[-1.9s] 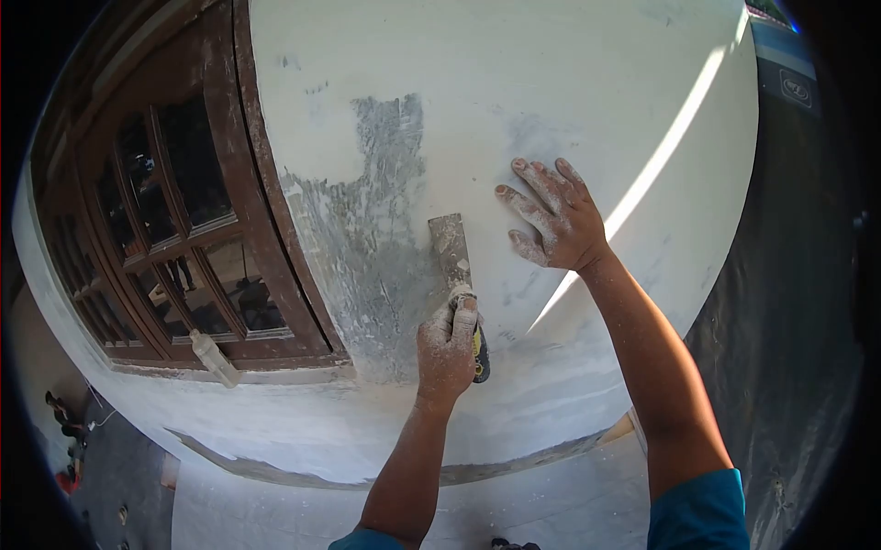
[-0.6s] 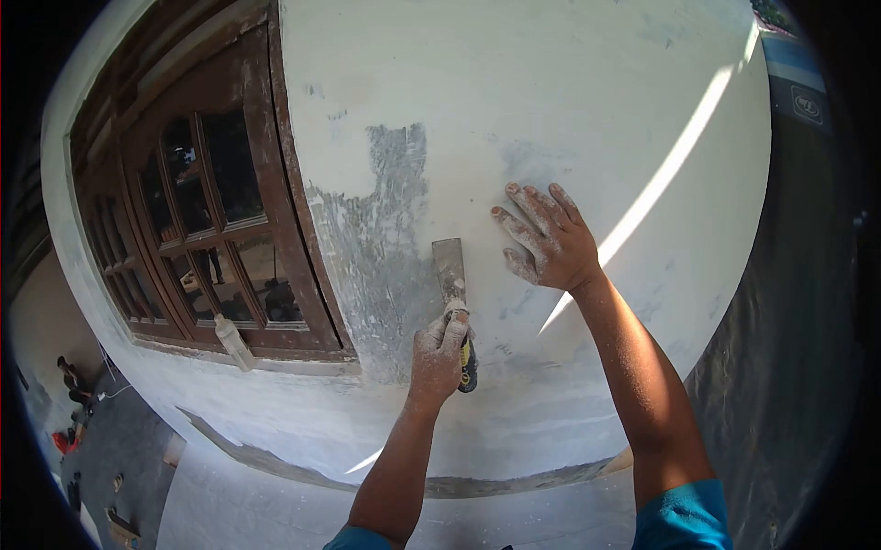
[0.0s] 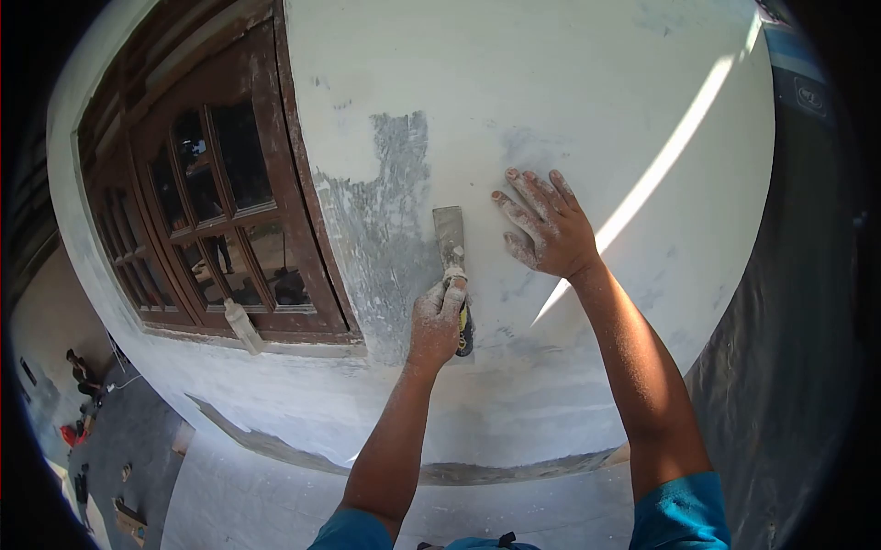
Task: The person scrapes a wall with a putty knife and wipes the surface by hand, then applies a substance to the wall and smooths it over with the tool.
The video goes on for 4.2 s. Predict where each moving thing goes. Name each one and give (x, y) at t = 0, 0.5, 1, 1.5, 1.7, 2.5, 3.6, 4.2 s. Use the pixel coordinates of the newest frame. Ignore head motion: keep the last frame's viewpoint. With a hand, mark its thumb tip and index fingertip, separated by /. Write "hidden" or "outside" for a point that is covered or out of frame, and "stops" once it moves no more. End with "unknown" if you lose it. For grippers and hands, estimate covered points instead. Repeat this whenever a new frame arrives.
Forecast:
putty knife with black and yellow handle: (454, 276) (459, 283) (450, 266) (445, 260) (445, 272) (445, 274) (447, 252) (445, 233)
left hand: (459, 279)/(465, 300) (467, 289)/(468, 301) (402, 270)/(419, 229) stops
right hand: (510, 232)/(497, 194) (448, 340)/(474, 295) (439, 311)/(457, 272) (437, 307)/(451, 264) (437, 311)/(451, 269) (436, 315)/(449, 277) (443, 303)/(453, 265) (439, 285)/(451, 246)

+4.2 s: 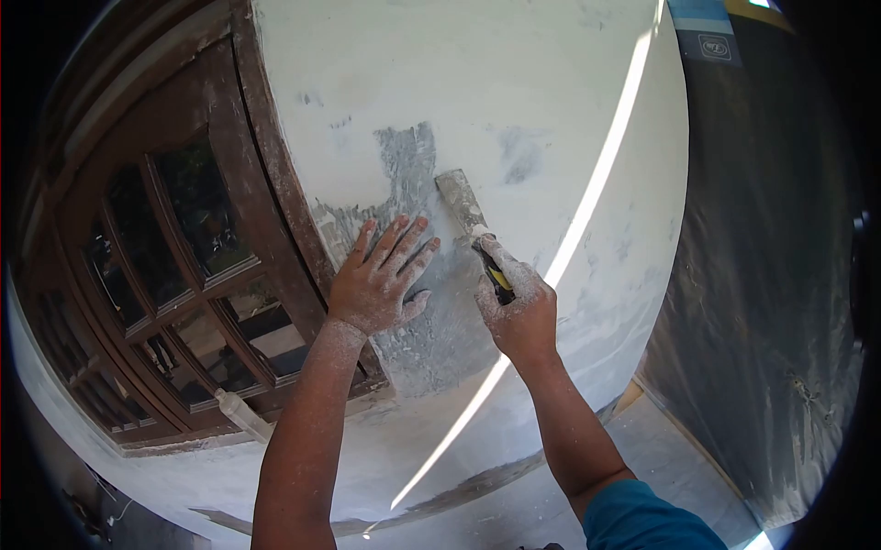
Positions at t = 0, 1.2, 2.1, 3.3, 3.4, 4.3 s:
putty knife with black and yellow handle: (480, 235) (475, 207) (464, 183) (480, 270) (484, 270) (487, 293)
right hand: (489, 287)/(492, 245) (480, 256)/(486, 213) (471, 240)/(476, 196) (484, 315)/(488, 268) (489, 320)/(493, 271) (493, 331)/(494, 295)

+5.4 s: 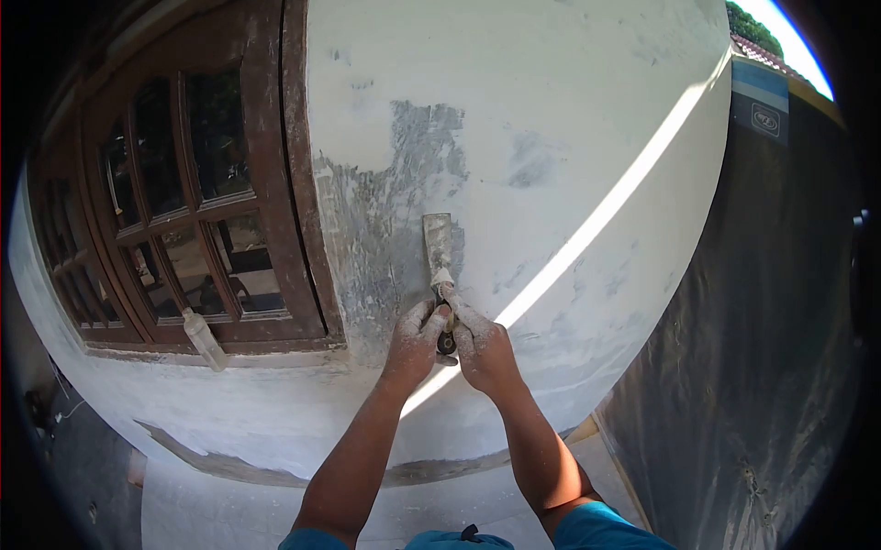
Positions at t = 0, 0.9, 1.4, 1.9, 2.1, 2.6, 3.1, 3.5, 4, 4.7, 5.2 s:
putty knife with black and yellow handle: (442, 282) (461, 285) (464, 285) (468, 286) (466, 289) (462, 286) (454, 273) (455, 294) (455, 280) (458, 289) (460, 291)
left hand: (443, 305)/(450, 308) (467, 292)/(477, 317) (470, 291)/(480, 315) (475, 290)/(484, 314) (474, 292)/(484, 316) (468, 297)/(479, 319) (458, 282)/(469, 308) (458, 297)/(468, 321) (461, 293)/(471, 316) (464, 298)/(468, 319) (468, 300)/(470, 318)

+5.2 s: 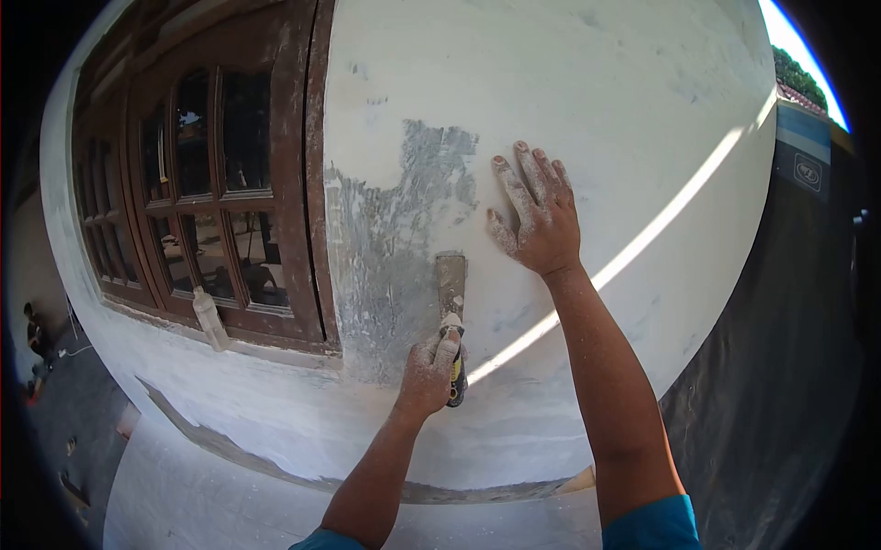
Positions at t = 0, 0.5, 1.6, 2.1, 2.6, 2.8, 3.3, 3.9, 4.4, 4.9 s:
putty knife with black and yellow handle: (452, 323) (453, 319) (440, 313) (441, 329) (440, 328) (437, 327) (409, 311) (400, 305) (407, 291) (406, 290)
left hand: (457, 334)/(459, 352) (456, 326)/(463, 353) (438, 325)/(438, 344) (441, 338)/(439, 353) (405, 274)/(425, 255) (395, 268)/(431, 244) (395, 263)/(419, 235) (392, 254)/(416, 221) (392, 255)/(420, 215) (393, 253)/(421, 214)
right hand: (498, 206)/(498, 160) (497, 208)/(499, 160) (492, 208)/(497, 159) (429, 380)/(459, 345) (417, 363)/(459, 337) (417, 359)/(456, 334) (384, 335)/(425, 322) (375, 326)/(414, 319) (379, 311)/(418, 306) (383, 312)/(421, 305)

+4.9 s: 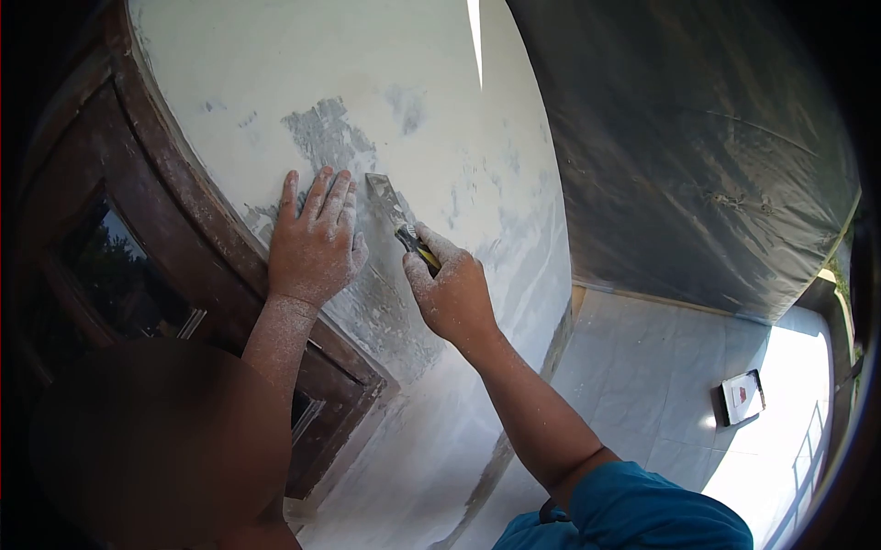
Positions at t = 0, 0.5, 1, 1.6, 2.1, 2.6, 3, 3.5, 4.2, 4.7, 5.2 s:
putty knife with black and yellow handle: (403, 231) (405, 253) (403, 246) (403, 246) (403, 221) (400, 233) (400, 225) (407, 237) stops
right hand: (412, 258)/(420, 233) (415, 275)/(426, 244) (411, 276)/(422, 244) (411, 272)/(421, 242) (410, 252)/(422, 225) (409, 264)/(418, 237) (411, 259)/(418, 230) (420, 265)/(426, 236) (418, 274)/(425, 235) (429, 273)/(429, 233) (467, 277)/(432, 247)

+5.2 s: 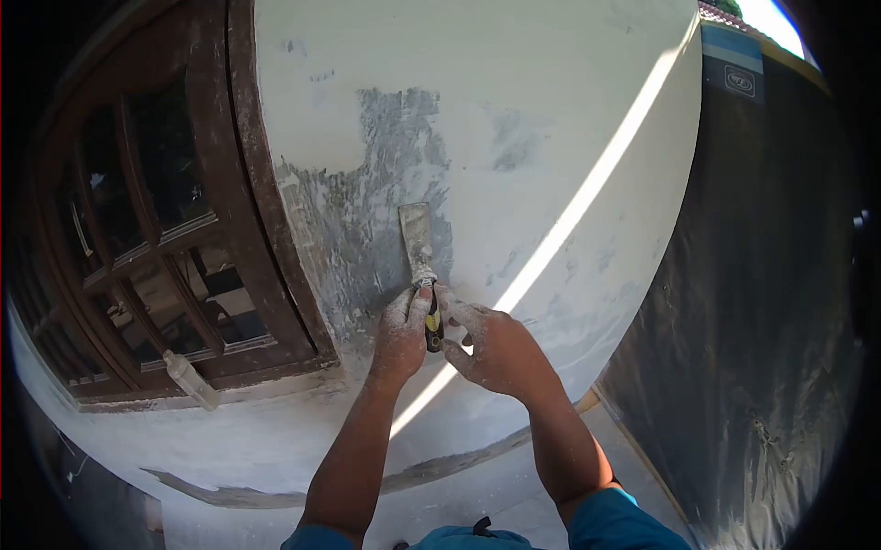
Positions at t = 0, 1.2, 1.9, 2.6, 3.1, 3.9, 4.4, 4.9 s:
putty knife with black and yellow handle: (424, 278) (458, 255) (458, 251) (461, 257) (463, 255) (461, 255) (448, 248) (445, 244)
left hand: (427, 289)/(437, 295) (464, 263)/(478, 289) (463, 250)/(477, 277) (465, 252)/(479, 279) (466, 250)/(480, 278) (465, 250)/(479, 279) (455, 254)/(468, 282) (447, 245)/(464, 274)
right hand: (449, 347)/(441, 297) (479, 168)/(465, 138) stops

